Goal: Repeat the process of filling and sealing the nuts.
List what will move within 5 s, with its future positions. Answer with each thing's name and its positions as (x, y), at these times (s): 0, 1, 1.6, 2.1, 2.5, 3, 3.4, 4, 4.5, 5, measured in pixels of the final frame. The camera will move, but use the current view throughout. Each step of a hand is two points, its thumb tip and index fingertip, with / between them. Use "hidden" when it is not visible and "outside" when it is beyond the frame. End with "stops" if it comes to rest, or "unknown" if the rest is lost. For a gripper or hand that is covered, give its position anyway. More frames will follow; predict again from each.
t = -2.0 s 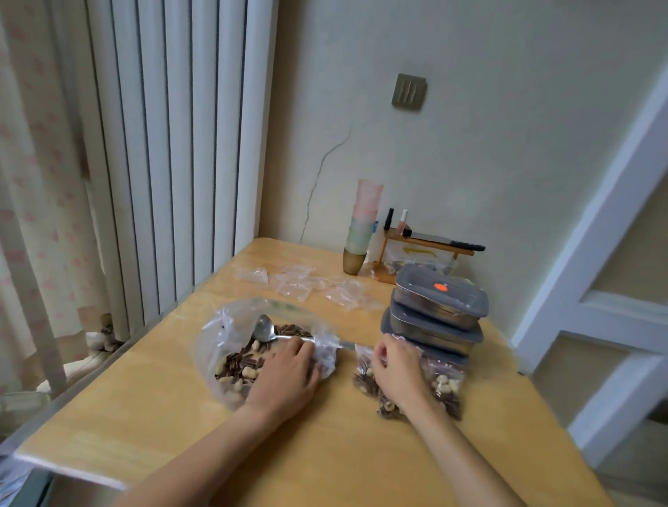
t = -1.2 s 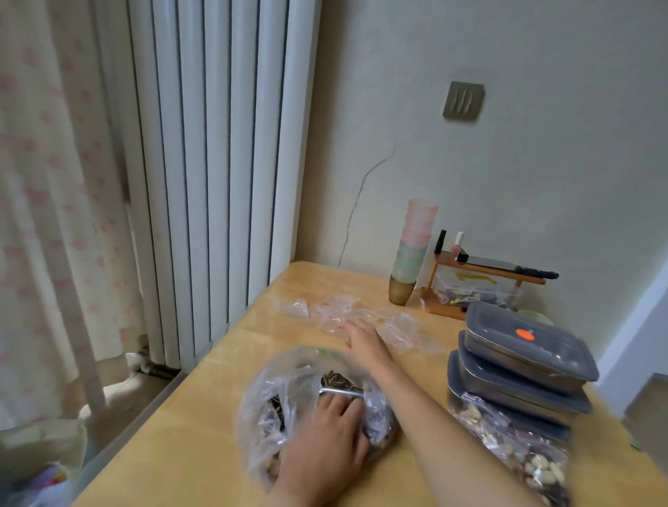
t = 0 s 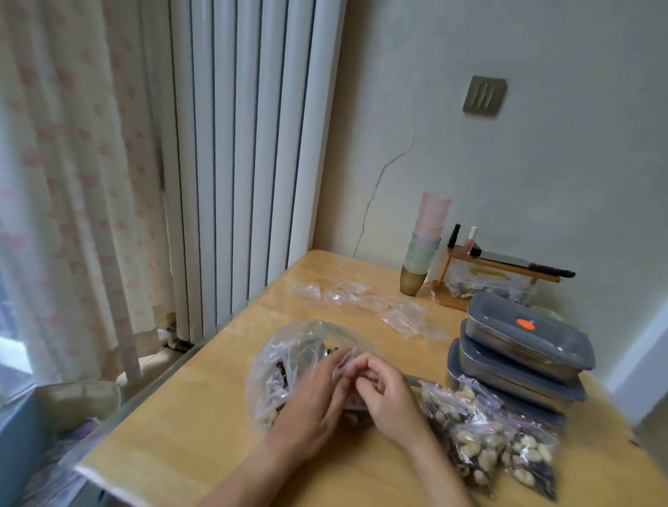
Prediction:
large clear plastic bag of mixed nuts: (301, 371) (301, 371) (301, 371) (301, 371) (301, 371) (320, 383) (321, 374) (321, 358) (294, 366) (298, 375)
metal spoon: (411, 381) (411, 381) (411, 381) (411, 381) (364, 371) (373, 370) (351, 340) (335, 336) (318, 338) (326, 336)
small clear zip bag: (347, 365) (337, 371) (329, 379) (336, 372) (327, 372) (316, 351) (301, 315) (335, 289) (273, 335) (269, 340)
left hand: (348, 378)/(350, 347) (339, 380)/(341, 377) (339, 395)/(337, 375) (349, 391)/(338, 368) (342, 382)/(330, 357) (332, 362)/(325, 363) (314, 320)/(305, 311) (339, 293)/(338, 281) (261, 337)/(256, 342) (264, 347)/(262, 350)
right hand: (361, 380)/(347, 379) (339, 375)/(342, 375) (335, 389)/(336, 383) (339, 380)/(353, 379) (406, 366)/(397, 354) (399, 384)/(404, 372) (370, 309)/(378, 312) (347, 296)/(347, 324) (324, 299)/(329, 328) (348, 293)/(340, 321)

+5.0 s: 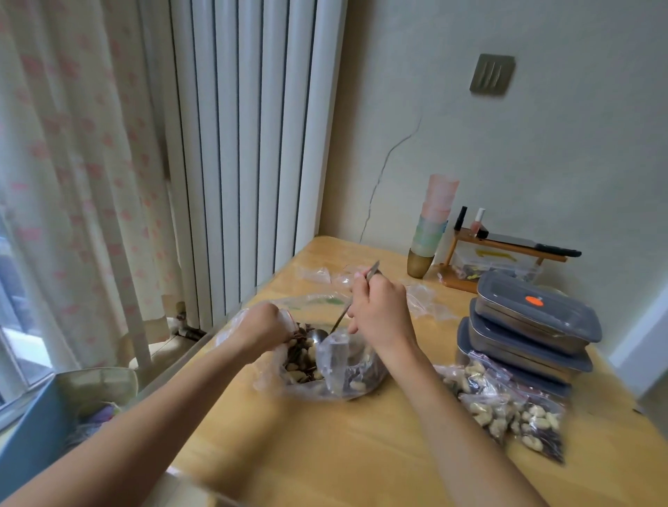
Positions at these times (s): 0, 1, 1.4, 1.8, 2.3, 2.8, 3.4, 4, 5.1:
metal spoon: (343, 314) (392, 305) (392, 306) (393, 309) (395, 308) (392, 302) (382, 309) (387, 320) (391, 299)
small clear zip bag: (285, 321) (310, 336) (311, 337) (312, 339) (316, 331) (318, 328) (308, 334) hidden (307, 327)
left hand: (281, 328)/(280, 330) (314, 353)/(307, 324) (319, 347)/(306, 325) (322, 350)/(301, 341) (322, 331)/(315, 311) (331, 331)/(323, 300) (321, 339)/(306, 312) (283, 318)/(286, 325) (323, 338)/(309, 311)
right hand: (363, 273)/(355, 300) (425, 280)/(406, 292) (427, 283)/(407, 294) (424, 287)/(406, 296) (430, 284)/(410, 294) (427, 272)/(410, 284) (415, 281)/(399, 293) (418, 304)/(399, 311) (429, 272)/(409, 285)

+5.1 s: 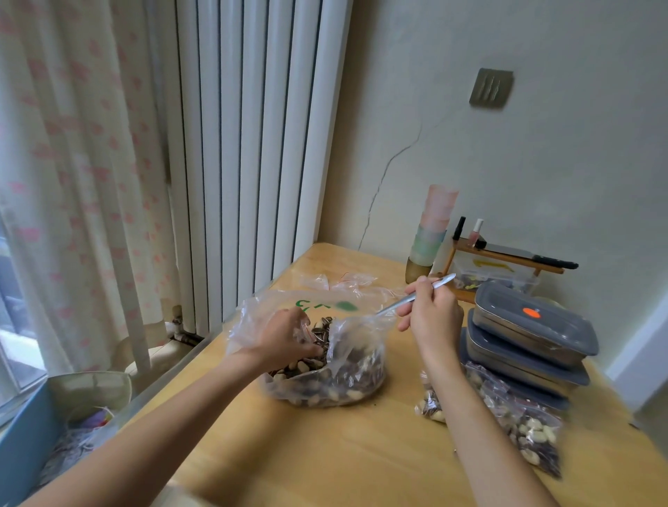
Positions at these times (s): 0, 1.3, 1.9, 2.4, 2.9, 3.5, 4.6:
metal spoon: (389, 308) (349, 284) (339, 285) (330, 282) (358, 292) (339, 324) (394, 322)
small clear zip bag: (305, 335) (315, 329) (312, 326) (310, 323) (298, 319) (298, 299) (299, 316)
left hand: (321, 346)/(307, 318) (328, 334)/(314, 321) (334, 327)/(315, 317) (325, 324)/(307, 310) (316, 316)/(300, 309) (317, 297)/(300, 281) (308, 313)/(315, 299)
right hand: (427, 282)/(407, 295) (357, 245)/(359, 254) (354, 246)/(352, 257) (349, 259)/(346, 265) (373, 256)/(370, 274) (348, 282)/(348, 308) (435, 294)/(415, 312)

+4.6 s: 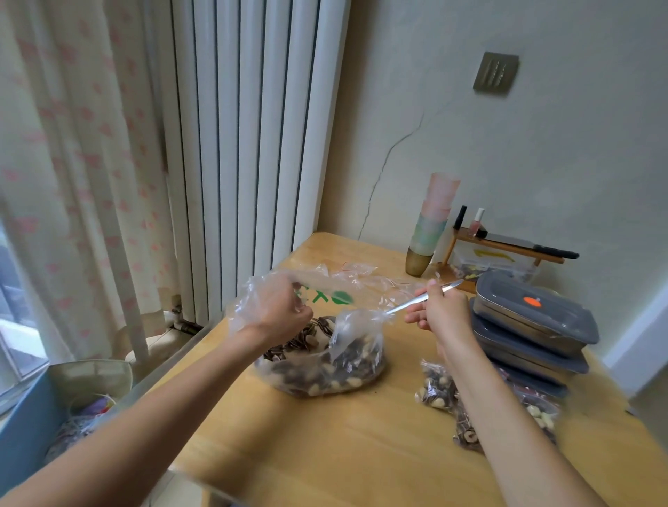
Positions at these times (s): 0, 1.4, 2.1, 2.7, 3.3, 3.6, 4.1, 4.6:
metal spoon: (395, 310) (337, 279) (354, 268) (361, 318) (361, 318) (363, 330) (393, 303) (382, 295)
small clear zip bag: (300, 304) (314, 312) (313, 315) (308, 328) (303, 334) (299, 327) (305, 325) (309, 323)
left hand: (309, 302)/(316, 288) (337, 314)/(315, 312) (324, 318)/(319, 305) (312, 329)/(300, 317) (307, 327)/(294, 326) (307, 313)/(295, 311) (326, 328)/(298, 307) (315, 334)/(307, 318)
right hand: (436, 283)/(416, 300) (345, 250)/(349, 256) (372, 238)/(373, 247) (348, 268)/(358, 287) (382, 284)/(373, 303) (394, 295)/(379, 315) (435, 269)/(417, 286) (422, 258)/(404, 276)

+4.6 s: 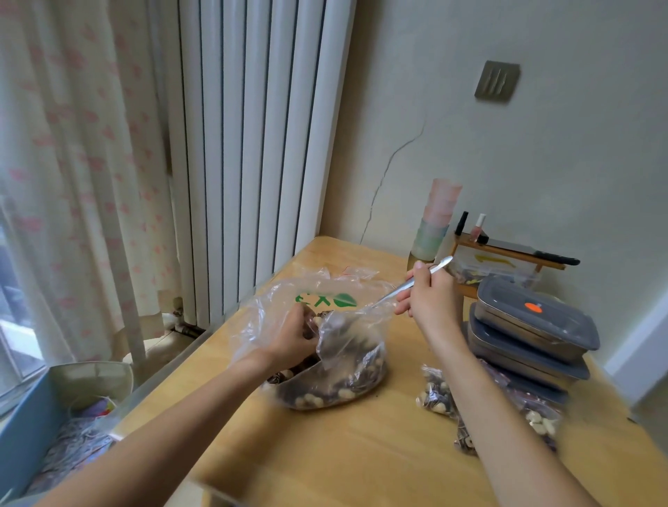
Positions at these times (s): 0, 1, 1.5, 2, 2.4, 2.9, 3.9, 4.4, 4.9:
metal spoon: (384, 299) (379, 313) (363, 334) (321, 331) stops
small clear zip bag: (311, 326) (307, 314) (312, 322) (312, 328) (313, 328) (316, 332) (311, 334) (308, 344) (307, 351)
left hand: (317, 338)/(309, 321) (319, 320)/(310, 306) (316, 335)/(323, 312) (313, 335)/(322, 313) (317, 334)/(321, 326) (321, 336)/(318, 302) (316, 335)/(326, 318) (303, 324)/(321, 325) (311, 320)/(318, 324)
right hand: (424, 263)/(406, 280) (416, 279)/(402, 296) (372, 318)/(375, 352) (332, 321)/(310, 315) (342, 322)/(318, 311) (336, 333)/(307, 326) (319, 335)/(327, 334) (317, 340)/(328, 338) (316, 344)/(319, 334)

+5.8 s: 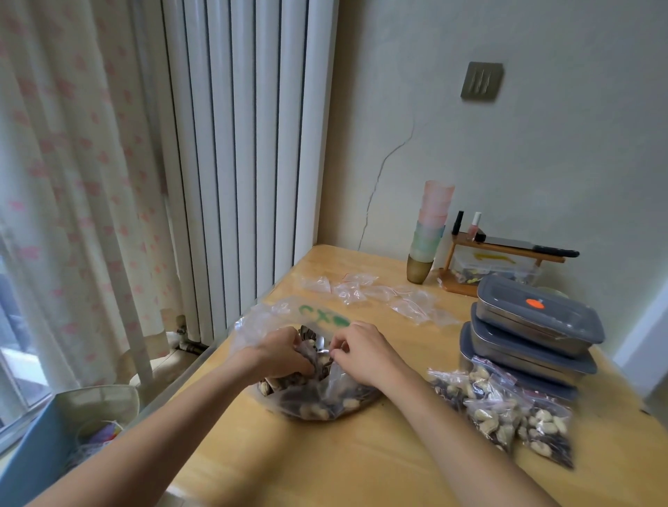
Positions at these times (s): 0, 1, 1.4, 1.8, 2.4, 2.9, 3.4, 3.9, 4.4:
small clear zip bag: (316, 362) (315, 362) (313, 357) (312, 360) (321, 351) (377, 360) (460, 419) (458, 432) hidden
left hand: (311, 369)/(299, 351) (310, 344)/(320, 341) (315, 352)/(319, 328) (309, 353)/(306, 338) (322, 332)/(314, 338) (378, 339)/(381, 344) (456, 396)/(450, 403) (370, 331)/(379, 333) (343, 350)/(342, 347)
right hand: (337, 348)/(331, 354) (335, 347)/(326, 347) (331, 338)/(328, 335) (333, 336)/(328, 338) (334, 324)/(333, 328) (390, 337)/(395, 343) (471, 401)/(480, 413) (427, 334)/(423, 343) (364, 315)/(346, 310)

